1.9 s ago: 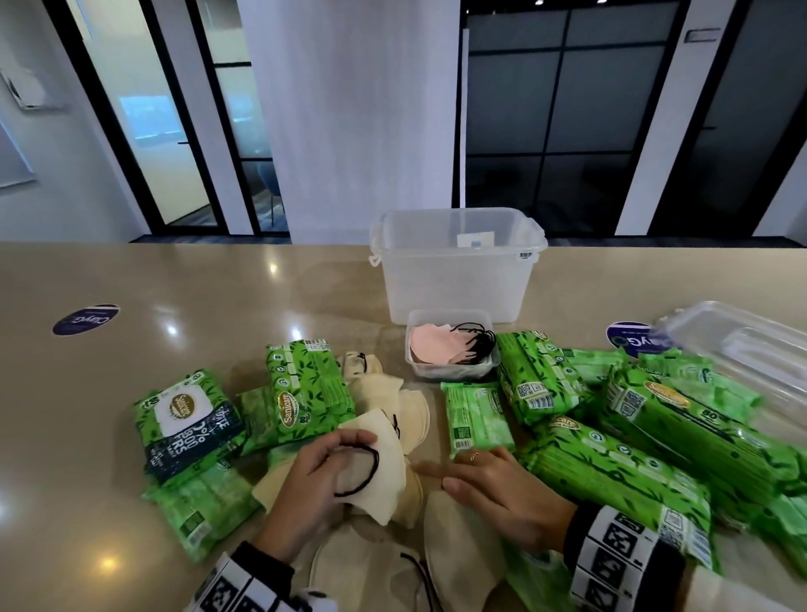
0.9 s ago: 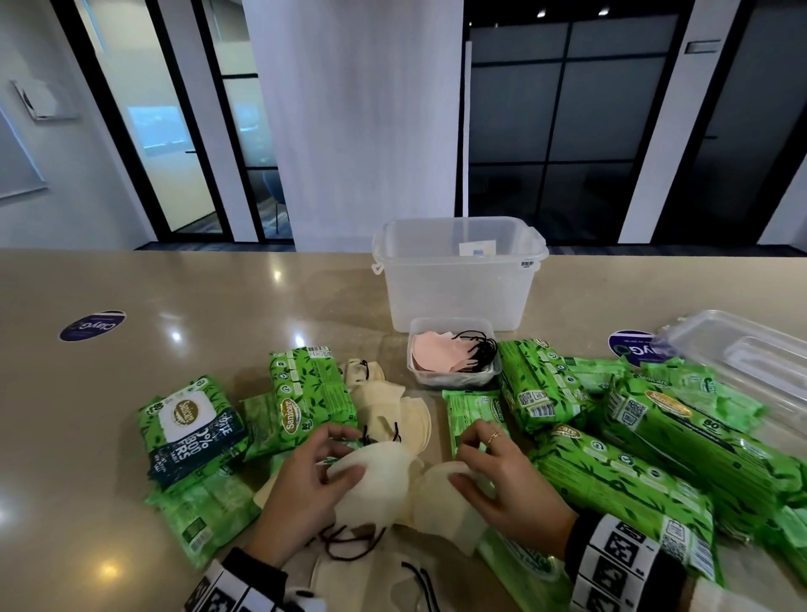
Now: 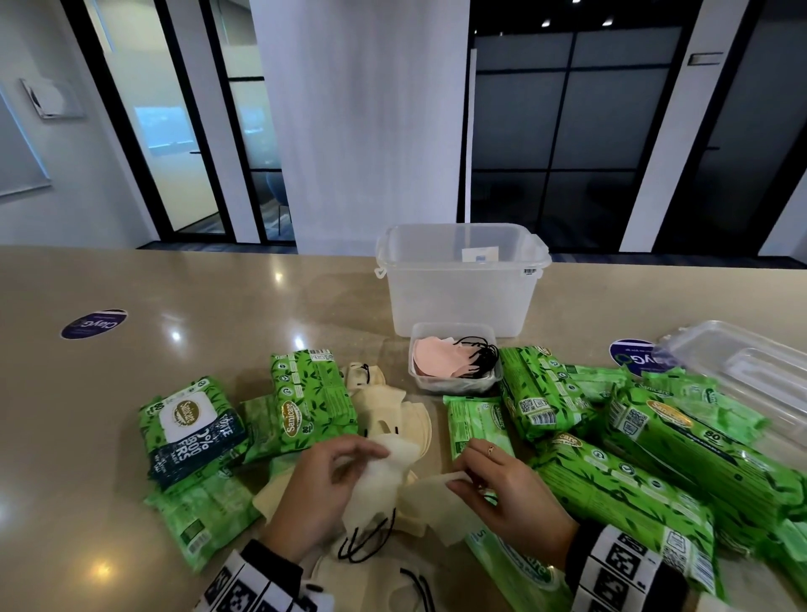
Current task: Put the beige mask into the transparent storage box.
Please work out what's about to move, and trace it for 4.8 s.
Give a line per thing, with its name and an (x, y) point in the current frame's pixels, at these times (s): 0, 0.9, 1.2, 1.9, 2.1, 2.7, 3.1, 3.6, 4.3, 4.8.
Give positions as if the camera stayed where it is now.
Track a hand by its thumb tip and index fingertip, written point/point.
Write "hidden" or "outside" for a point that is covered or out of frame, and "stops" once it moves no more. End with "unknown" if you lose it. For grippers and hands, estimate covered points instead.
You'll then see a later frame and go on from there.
stack of beige masks: (441, 505) (434, 495) (433, 490) (437, 481) (444, 478) (438, 475) (443, 472) (451, 464) (450, 479) (460, 455)
beige mask: (270, 496) (270, 496) (270, 496) (270, 496) (270, 496) (308, 512) (332, 488) (432, 516) hidden hidden
beige mask: (400, 513) (400, 513) (400, 513) (400, 513) (400, 513) (400, 513) (400, 513) (400, 513) (400, 513) (412, 497)
left hand: (368, 462)/(391, 451) (433, 486)/(437, 465) (431, 471)/(429, 470) (434, 454)/(423, 459) (435, 460)/(426, 438) (316, 499)/(319, 455) (340, 473)/(333, 476) (430, 481)/(426, 479) (450, 465)/(446, 428) (430, 520)/(424, 471)
right hand: (450, 478)/(458, 482) (458, 476)/(461, 471) (459, 476)/(462, 477) (444, 488)/(430, 457) (446, 486)/(436, 472) (452, 473)/(443, 462) (454, 470)/(446, 462) (459, 469)/(438, 459) (451, 477)/(438, 461) (475, 451)/(474, 450)

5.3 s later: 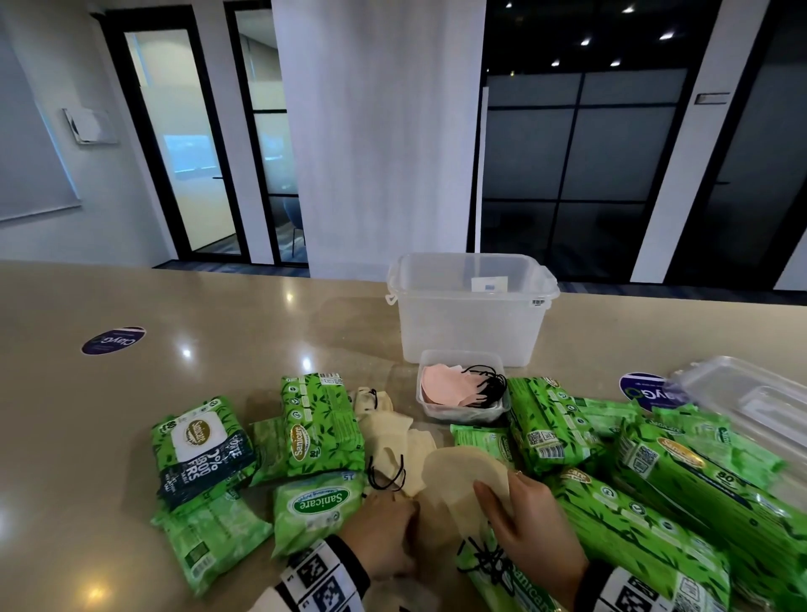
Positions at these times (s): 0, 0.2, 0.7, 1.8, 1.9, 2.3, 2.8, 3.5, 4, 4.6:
stack of beige masks: (464, 488) (457, 493) (453, 494) (468, 508) (466, 508) (460, 503) (461, 492) (458, 496) (458, 497) (466, 500)
beige mask: (426, 520) (407, 515) (391, 512) hidden hidden hidden hidden hidden hidden hidden
beige mask: (396, 597) (396, 597) (396, 597) (396, 597) (396, 597) (396, 597) (396, 597) (396, 597) (413, 594) (460, 529)
left hand: (407, 553)/(406, 526) (392, 533)/(402, 509) (387, 495)/(391, 497) (470, 503)/(439, 487) (476, 504)/(442, 479) (466, 488)/(451, 480) (410, 553)/(409, 503) (404, 525)/(386, 492) (401, 585)/(375, 542) (452, 523)/(430, 506)
right hand: (477, 486)/(473, 474) (468, 491)/(466, 474) (471, 494)/(467, 469) (487, 477)/(462, 483) (486, 480)/(467, 494) (450, 520)/(443, 486) (479, 483)/(469, 473) (470, 484)/(469, 478) (469, 490)/(465, 473) (468, 490)/(454, 483)

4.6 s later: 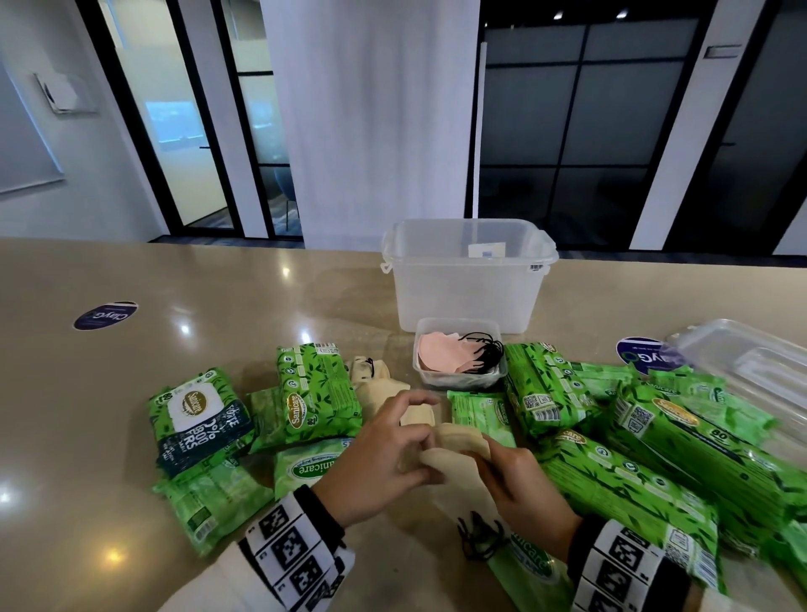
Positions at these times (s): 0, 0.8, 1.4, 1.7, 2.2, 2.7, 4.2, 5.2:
stack of beige masks: (463, 461) (446, 489) (453, 469) (452, 469) (458, 474) (460, 479) (467, 473) (468, 467)
beige mask: (381, 396) (381, 396) (390, 407) (389, 403) (401, 474) (454, 477) hidden hidden
beige mask: (420, 415) (420, 415) (420, 415) (420, 415) (420, 415) (420, 415) (403, 415) (403, 425)
left hand: (449, 483)/(428, 468) (439, 456)/(443, 457) (382, 410)/(379, 370) (383, 384)/(386, 373) (396, 441)/(397, 433) (456, 446)/(439, 439) (407, 409)/(413, 390) (413, 410)/(412, 407)
right hand: (465, 451)/(451, 445) (448, 484)/(454, 440) (459, 456)/(466, 421) (457, 457)/(461, 426) (458, 457)/(464, 438) (480, 435)/(458, 430) (473, 459)/(483, 451) (476, 444)/(485, 456)

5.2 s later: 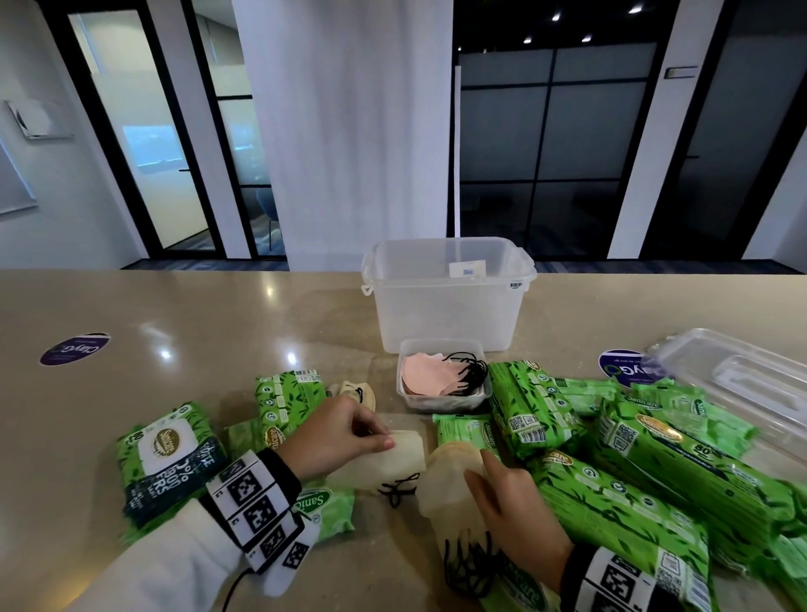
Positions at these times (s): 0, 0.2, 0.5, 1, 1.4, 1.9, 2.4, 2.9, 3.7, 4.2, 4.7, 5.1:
stack of beige masks: (454, 498) (458, 492) (467, 485) (453, 495) (447, 502) (433, 505) (435, 504) (446, 495) (444, 490) (443, 491) (454, 463) (449, 455)
beige mask: (382, 463) (384, 479) (415, 507) (446, 495) hidden hidden hidden hidden hidden hidden hidden hidden
beige mask: (356, 395) (356, 395) (356, 395) (356, 395) (356, 395) (356, 395) (394, 406) (402, 439) (446, 485) hidden hidden hidden
left hand: (395, 441)/(394, 438) (399, 454)/(391, 452) (430, 463)/(432, 452) (450, 448)/(446, 448) (452, 449)/(444, 448) (385, 420)/(374, 417) (389, 421)/(376, 417) (375, 412)/(372, 413) (437, 463)/(424, 461) (442, 467)/(425, 457) (430, 445)/(410, 429) (427, 437)/(400, 406)
right hand: (461, 473)/(470, 486) (469, 465)/(475, 474) (470, 465)/(464, 465) (475, 456)/(452, 450) (441, 493)/(456, 442) (440, 494)/(453, 443) (446, 492)/(456, 444) (460, 483)/(470, 463) (472, 465)/(460, 459) (458, 472)/(462, 464) (473, 458)/(479, 444) (455, 463)/(470, 420)

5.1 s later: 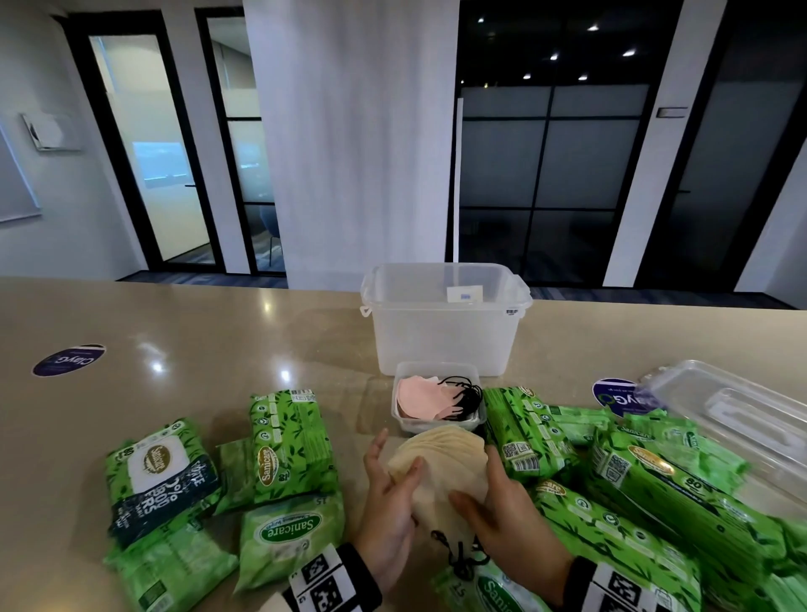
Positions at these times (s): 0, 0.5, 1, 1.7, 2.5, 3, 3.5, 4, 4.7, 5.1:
stack of beige masks: (444, 480) (446, 496) (439, 485) (430, 445) (443, 394) (440, 398) (420, 389) (425, 389) (443, 301) (404, 264)
small clear tub of masks: (438, 397) (438, 397) (438, 397) (438, 397) (438, 397) (438, 397) (436, 402) (439, 402) (452, 323) (418, 281)
large transparent storage box: (445, 319) (445, 319) (445, 319) (445, 319) (445, 319) (445, 319) (445, 314) (444, 320) (420, 339) (414, 343)
left hand: (422, 461)/(396, 428) (436, 458)/(414, 406) (415, 462)/(410, 467) (418, 442)/(403, 424) (419, 389)/(426, 359) (435, 404)/(429, 378) (427, 304)/(430, 290) (408, 301)/(411, 315) (382, 319)/(382, 339) (363, 315)/(367, 315)
right hand: (449, 488)/(465, 445) (444, 473)/(442, 457) (438, 474)/(447, 448) (448, 448)/(447, 413) (473, 386)/(469, 372) (447, 459)/(444, 403) (456, 414)/(445, 389) (465, 402)/(466, 403) (502, 326)/(505, 333) (457, 270)/(456, 281)

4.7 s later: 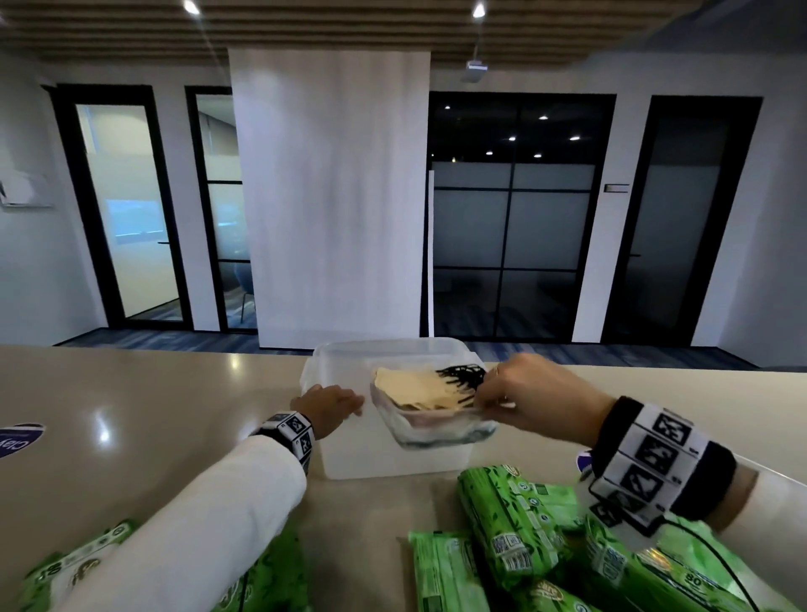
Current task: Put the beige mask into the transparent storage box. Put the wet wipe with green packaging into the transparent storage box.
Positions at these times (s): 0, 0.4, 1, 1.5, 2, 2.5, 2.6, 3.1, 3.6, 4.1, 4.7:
stack of beige masks: (422, 387) (381, 344) (347, 367) (330, 397) (329, 421) (331, 420) (331, 420) hidden hidden hidden hidden
small clear tub of masks: (431, 406) (395, 358) (366, 381) (353, 412) (353, 439) (349, 456) stops
large transparent storage box: (397, 414) (391, 418) (392, 432) (396, 432) (399, 430) (395, 427) (391, 427) (378, 419) (378, 427) stops
small light green wipes pack: (448, 574) (448, 574) (448, 574) (448, 574) (448, 574) (448, 574) (448, 574) (448, 574) (448, 585) (468, 580) (522, 535)
green bamboo-print wipes pack: hidden hidden hidden hidden hidden hidden hidden outside outside outside (644, 609)
green bamboo-print wipes pack: (509, 522) (509, 522) (509, 522) (509, 522) (509, 522) (509, 522) (509, 522) (509, 522) (509, 522) (505, 516) (539, 484)
green bamboo-print wipes pack: (659, 590) (659, 590) (659, 590) (659, 590) (659, 590) (659, 590) (659, 590) (659, 590) (659, 590) (698, 597) (718, 563)
left hand: (357, 395)/(357, 417) (338, 392)/(341, 391) (320, 381)/(302, 361) (310, 371)/(306, 361) (307, 381)/(313, 368) (301, 382)/(310, 376) (298, 382)/(308, 377) (332, 373)/(337, 363) outside outside/(488, 592) outside/(544, 551)
right hand: (483, 412)/(486, 418) (435, 349)/(434, 360) (394, 367)/(393, 373) (381, 401)/(378, 397) (366, 425)/(357, 428) (359, 412)/(370, 425) (357, 395)/(366, 405) (532, 521)/(524, 501) outside outside outside/(669, 587)

